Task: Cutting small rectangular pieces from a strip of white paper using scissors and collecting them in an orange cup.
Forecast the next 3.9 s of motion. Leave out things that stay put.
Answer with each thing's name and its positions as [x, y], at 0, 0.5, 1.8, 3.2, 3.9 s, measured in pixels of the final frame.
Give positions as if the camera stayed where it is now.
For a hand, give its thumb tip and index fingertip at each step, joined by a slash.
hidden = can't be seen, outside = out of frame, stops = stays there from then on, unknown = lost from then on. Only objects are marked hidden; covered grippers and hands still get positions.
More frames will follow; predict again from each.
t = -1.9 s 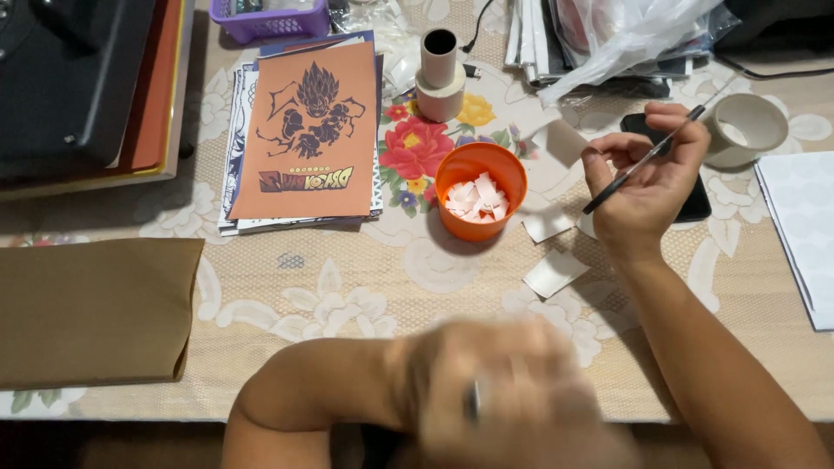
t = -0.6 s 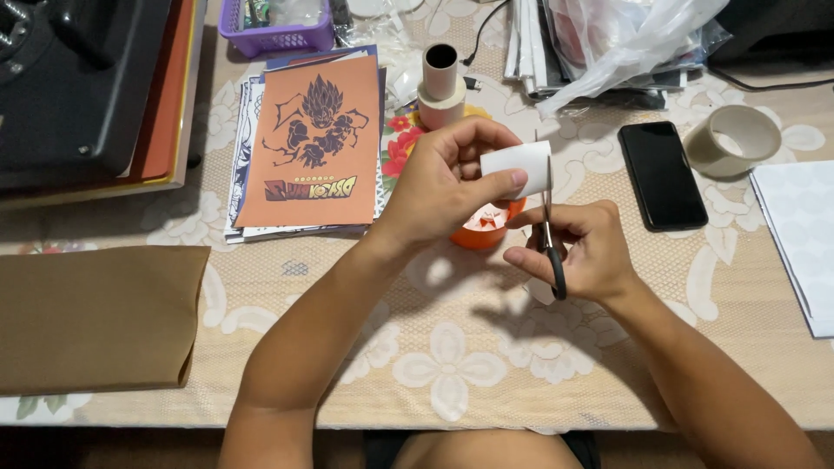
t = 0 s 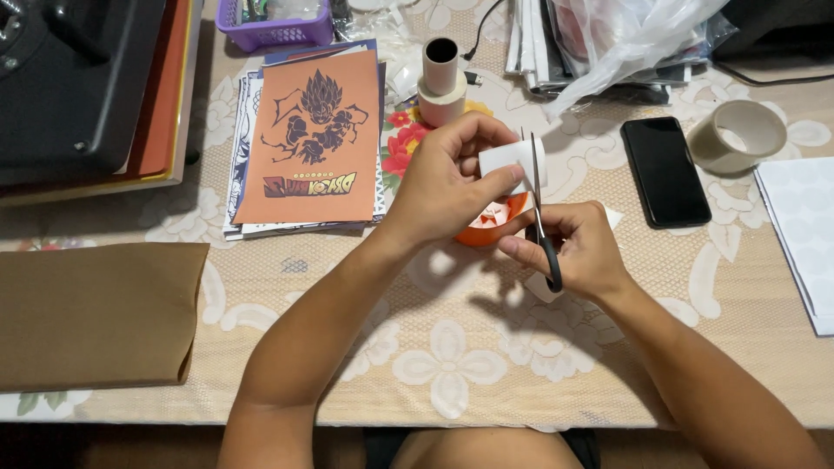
white paper strip: [513, 167] [513, 168] [505, 168] [506, 151] [510, 161]
left hand: [515, 171]/[514, 143] [515, 172]/[514, 141] [516, 174]/[508, 143] [500, 158]/[497, 127] [503, 170]/[497, 140]
right hand: [506, 245]/[508, 237] [497, 240]/[502, 243] [494, 245]/[502, 254] [490, 243]/[496, 254] [491, 239]/[501, 250]

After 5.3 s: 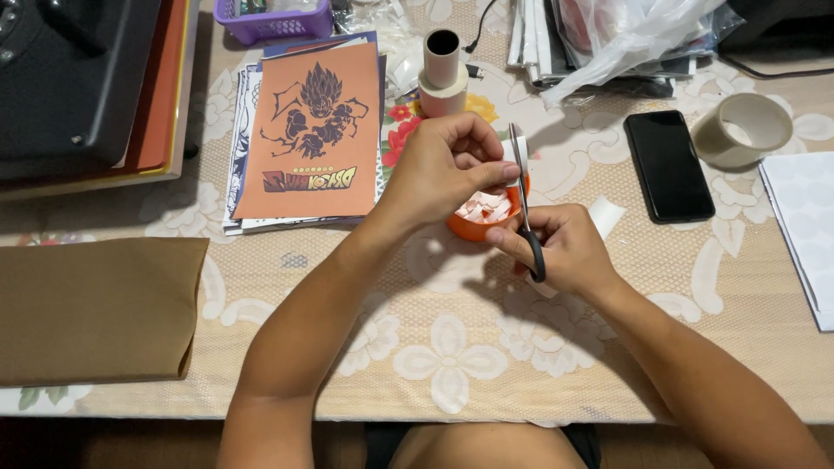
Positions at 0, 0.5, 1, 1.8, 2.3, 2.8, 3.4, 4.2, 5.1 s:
black-handled scissors: [525, 215] [523, 219] [582, 177] [650, 208] [635, 236] [554, 222] [553, 223] [553, 220] [527, 220]
white paper strip: [515, 155] [476, 161] hidden hidden hidden hidden hidden hidden hidden
white paper strip: hidden hidden [548, 224] [561, 202] [539, 168] [523, 150] [530, 166] [528, 165] [479, 129]
left hand: [511, 170]/[500, 156] [477, 162]/[476, 150] [465, 248]/[475, 195] [541, 167]/[533, 180] [534, 177]/[537, 146] [526, 157]/[513, 142] [536, 170]/[519, 153] [536, 168]/[520, 153] [490, 126]/[482, 114]
right hand: [488, 238]/[500, 250] [498, 234]/[503, 259] [558, 204]/[570, 163] [594, 199]/[642, 200] [570, 217]/[619, 210] [512, 252]/[515, 224] [513, 250]/[516, 230] [513, 245]/[518, 232] [496, 243]/[499, 255]

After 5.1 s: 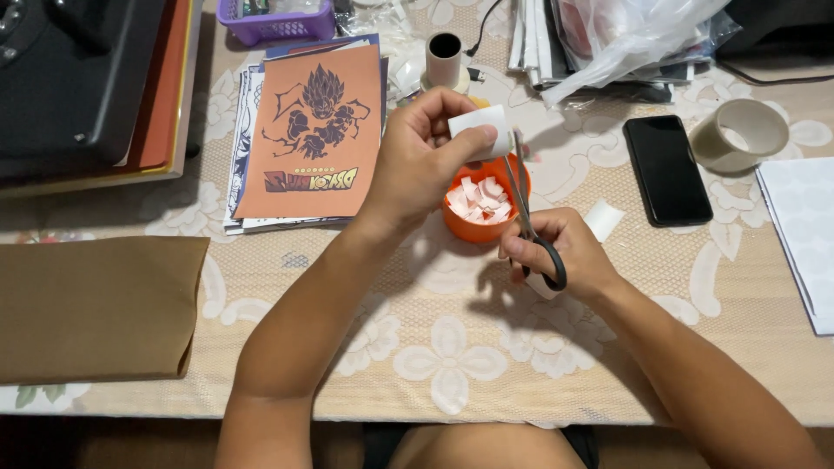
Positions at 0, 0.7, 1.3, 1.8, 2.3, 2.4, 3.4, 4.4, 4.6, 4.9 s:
white paper strip: [480, 132] [514, 164] [490, 142] [513, 162] [515, 158] [516, 158] [526, 164] [523, 164] [521, 158] [493, 150]
left hand: [491, 129]/[483, 117] [522, 166]/[515, 151] [505, 144]/[494, 133] [528, 164]/[514, 156] [521, 167]/[512, 155] [516, 168]/[510, 154] [517, 169]/[514, 167] [517, 171]/[512, 167] [516, 170]/[510, 166] [493, 162]/[487, 152]

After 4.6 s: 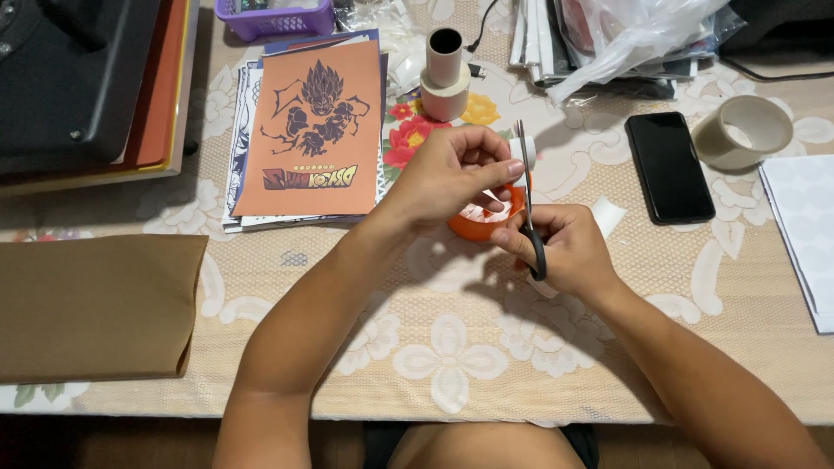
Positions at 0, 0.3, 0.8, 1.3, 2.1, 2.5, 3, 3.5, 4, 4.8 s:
black-handled scissors: [529, 212] [522, 219] [608, 165] [620, 179] [615, 183] [631, 196] [572, 204] [542, 220] [542, 218] [524, 210]
orange plastic cup: [485, 208] [485, 208] [484, 191] [492, 171] [485, 196] stops
white paper strip: [523, 155] [494, 147] hidden hidden hidden hidden hidden hidden hidden hidden
white paper strip: [606, 215] [606, 215] [606, 215] [606, 215] [588, 217] hidden [489, 144] [508, 167] [509, 171] [488, 163]
left hand: [518, 167]/[511, 164] [494, 159]/[488, 149] [485, 224]/[480, 140] [483, 231]/[479, 125] [522, 251]/[482, 221] [557, 187]/[520, 185] [509, 154]/[500, 118] [522, 168]/[516, 135] [525, 171]/[518, 142] [505, 167]/[492, 138]
right hand: [493, 237]/[507, 245] [489, 240]/[500, 254] [562, 188]/[574, 167] [596, 221]/[611, 185] [608, 209]/[611, 182] [575, 200]/[618, 192] [520, 225]/[531, 187] [506, 246]/[514, 234] [504, 239]/[515, 235] [494, 230]/[505, 244]

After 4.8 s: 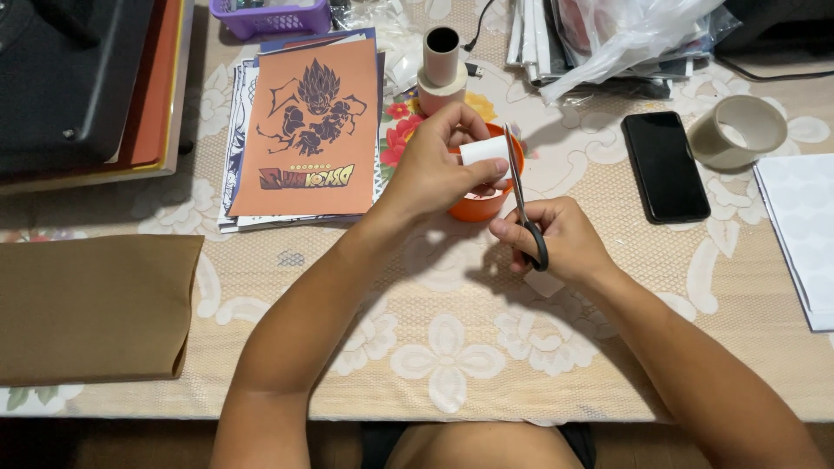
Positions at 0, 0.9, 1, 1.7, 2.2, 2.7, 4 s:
white paper strip: [486, 160] [501, 167] [500, 165] [494, 142] [509, 152] stops
left hand: [503, 166]/[489, 137] [519, 179]/[501, 145] [518, 180]/[499, 144] [486, 139]/[491, 129] [502, 152]/[492, 134] [509, 160]/[502, 141] [510, 153]/[499, 138]

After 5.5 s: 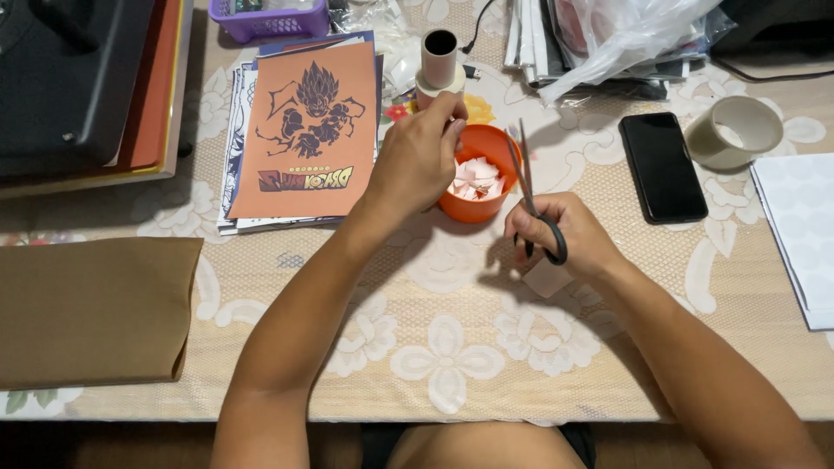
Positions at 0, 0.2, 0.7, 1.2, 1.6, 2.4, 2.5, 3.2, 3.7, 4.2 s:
black-handled scissors: [532, 206] [598, 154] [639, 136] [588, 164] [599, 154] [542, 213] [540, 218] [532, 217] [528, 215] [520, 213]
white paper strip: [546, 280] [546, 280] [565, 263] [545, 262] [551, 220] [501, 152] [505, 156] [493, 168] stops
left hand: [461, 123]/[464, 122] [463, 126]/[465, 124] [551, 288]/[542, 268] [521, 272]/[519, 256] [541, 226]/[545, 217] [508, 159]/[516, 133] [515, 159]/[523, 134] [500, 173]/[508, 148] [505, 175]/[512, 151] [500, 176]/[498, 152]
right hand: [504, 214]/[503, 235] [554, 177]/[555, 167] [597, 141]/[609, 131] [553, 176]/[577, 144] [562, 171]/[581, 151] [509, 238]/[509, 225] [507, 242]/[508, 229] [497, 244]/[499, 240] [494, 242]/[504, 239] [485, 240]/[498, 245]

